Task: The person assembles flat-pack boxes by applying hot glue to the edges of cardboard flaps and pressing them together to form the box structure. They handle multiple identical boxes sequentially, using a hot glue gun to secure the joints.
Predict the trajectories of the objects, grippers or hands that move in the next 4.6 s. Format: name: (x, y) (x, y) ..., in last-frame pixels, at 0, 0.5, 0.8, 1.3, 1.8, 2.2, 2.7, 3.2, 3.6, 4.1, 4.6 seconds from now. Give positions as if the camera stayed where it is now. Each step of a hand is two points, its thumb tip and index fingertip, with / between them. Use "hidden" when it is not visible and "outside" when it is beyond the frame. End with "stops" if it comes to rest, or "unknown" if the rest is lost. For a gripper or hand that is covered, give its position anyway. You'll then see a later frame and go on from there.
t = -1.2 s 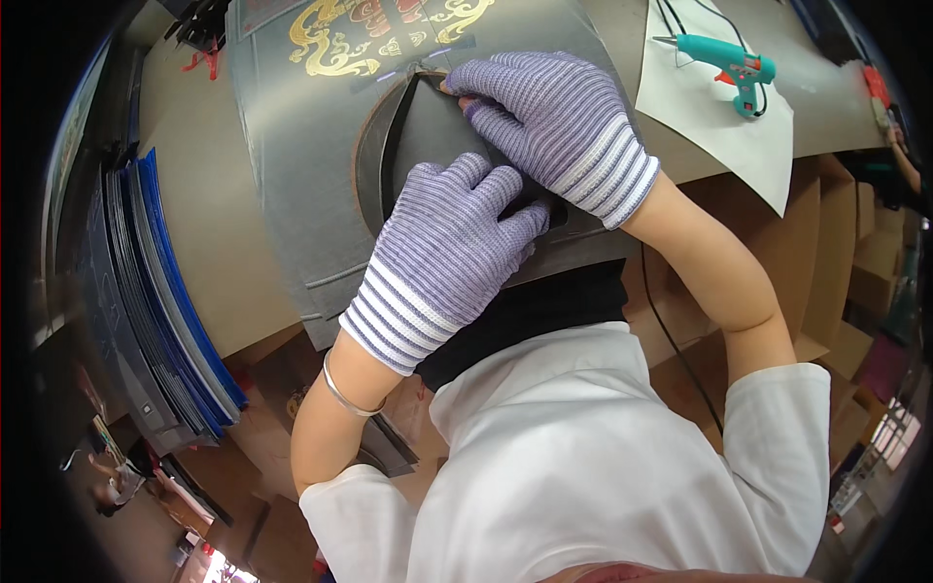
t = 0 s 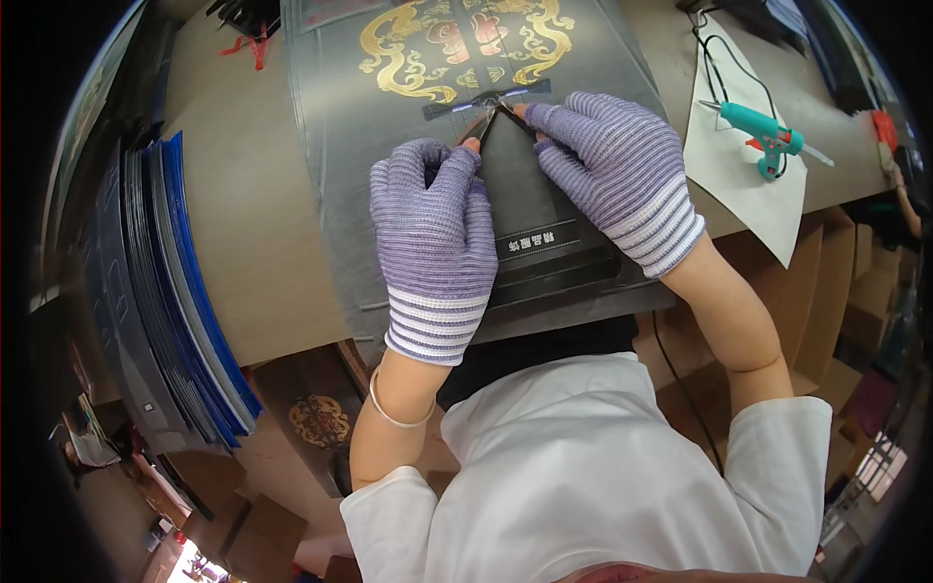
grey box panel with gold emblem and collar: (484, 124) (480, 126) (487, 122) (475, 285) (302, 491) (327, 433) (307, 421) (298, 444) (310, 432) stops
left hand: (469, 187)/(472, 149) (461, 184)/(469, 144) (469, 175)/(479, 133) (480, 229)/(413, 195) (332, 576)/(307, 558) (364, 463)/(354, 448) (352, 442)/(341, 421) (292, 368)/(293, 356) (284, 329)/(274, 326) (324, 373)/(310, 350) (385, 314)/(368, 267)
right hand: (541, 137)/(533, 110) (535, 134)/(522, 105) (538, 130)/(526, 103) (745, 108)/(750, 73) (581, 245)/(445, 110) (506, 311)/(400, 285) (487, 81)/(437, 77) (536, 170)/(478, 150) (514, 58)/(473, 51) outside (587, 146)/(591, 122)

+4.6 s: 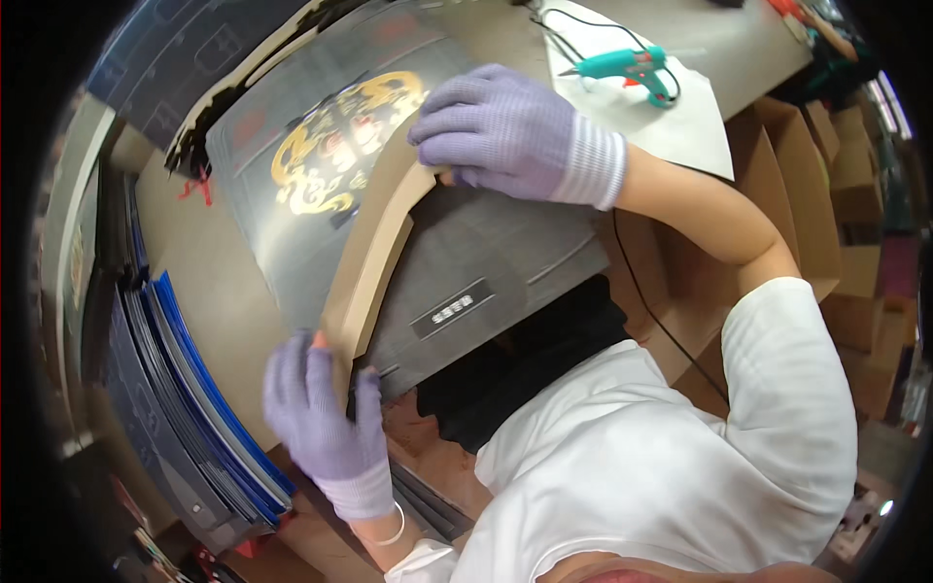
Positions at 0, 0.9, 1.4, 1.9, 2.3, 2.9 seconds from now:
curved tan cardboard strip: (388, 204) (439, 133) (438, 153) (432, 158) (435, 152) (436, 147)
teal hot glue gun: (630, 67) (621, 139) (494, 261) (499, 259) (523, 223) (504, 240)
left hand: (354, 378)/(321, 342) (381, 290)/(377, 273) (385, 295)/(379, 263) (388, 300)/(378, 279) (381, 300)/(372, 270) (380, 300)/(372, 267)
right hand: (449, 177)/(439, 157) (607, 168)/(610, 134) (486, 291)/(513, 252) (490, 290)/(516, 248) (501, 261)/(527, 219) (492, 275)/(524, 229)

